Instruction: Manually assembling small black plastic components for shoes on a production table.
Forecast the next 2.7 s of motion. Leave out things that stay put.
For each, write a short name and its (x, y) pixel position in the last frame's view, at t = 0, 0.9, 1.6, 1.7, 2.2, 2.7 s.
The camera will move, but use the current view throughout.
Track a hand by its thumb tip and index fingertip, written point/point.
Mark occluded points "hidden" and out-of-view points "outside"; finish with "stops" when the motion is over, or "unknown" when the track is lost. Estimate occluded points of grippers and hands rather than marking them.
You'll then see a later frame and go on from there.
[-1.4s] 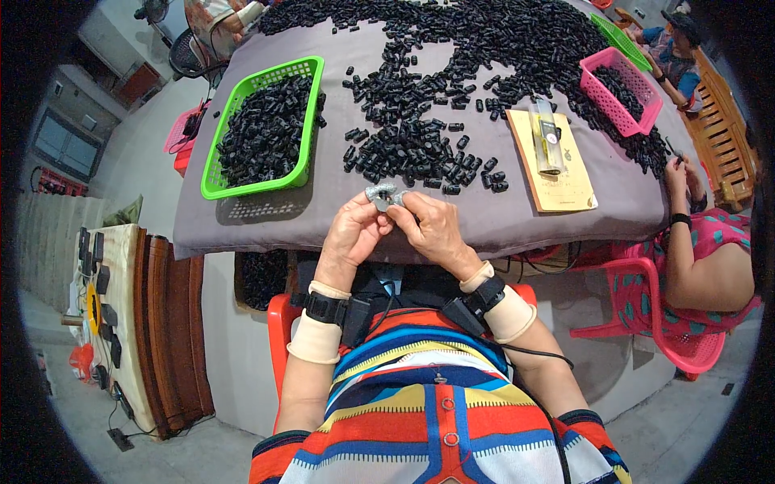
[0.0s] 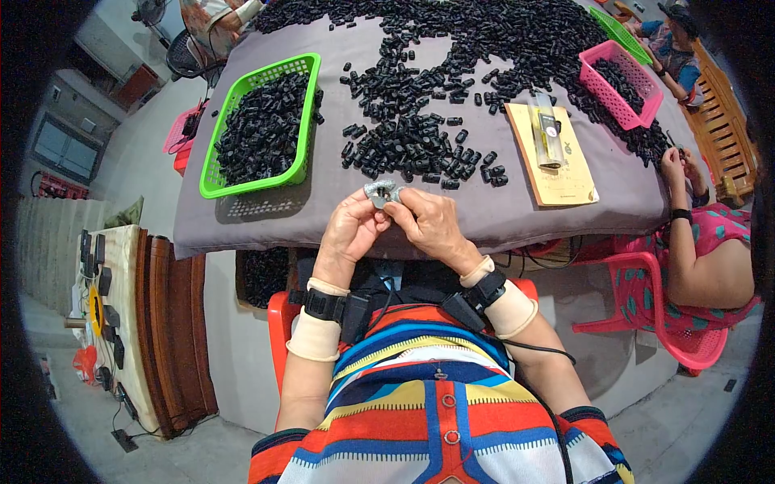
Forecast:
small black plastic component: hidden hidden hidden hidden (361, 165) (386, 188)
left hand: (377, 198)/(383, 187) (375, 195)/(382, 186) (340, 148)/(341, 144) (359, 157)/(357, 149) (378, 168)/(376, 156) (377, 188)/(383, 176)
right hand: (390, 206)/(404, 210) (390, 201)/(405, 206) (402, 195)/(414, 203) (399, 197)/(410, 204) (403, 193)/(412, 200) (413, 180)/(420, 194)

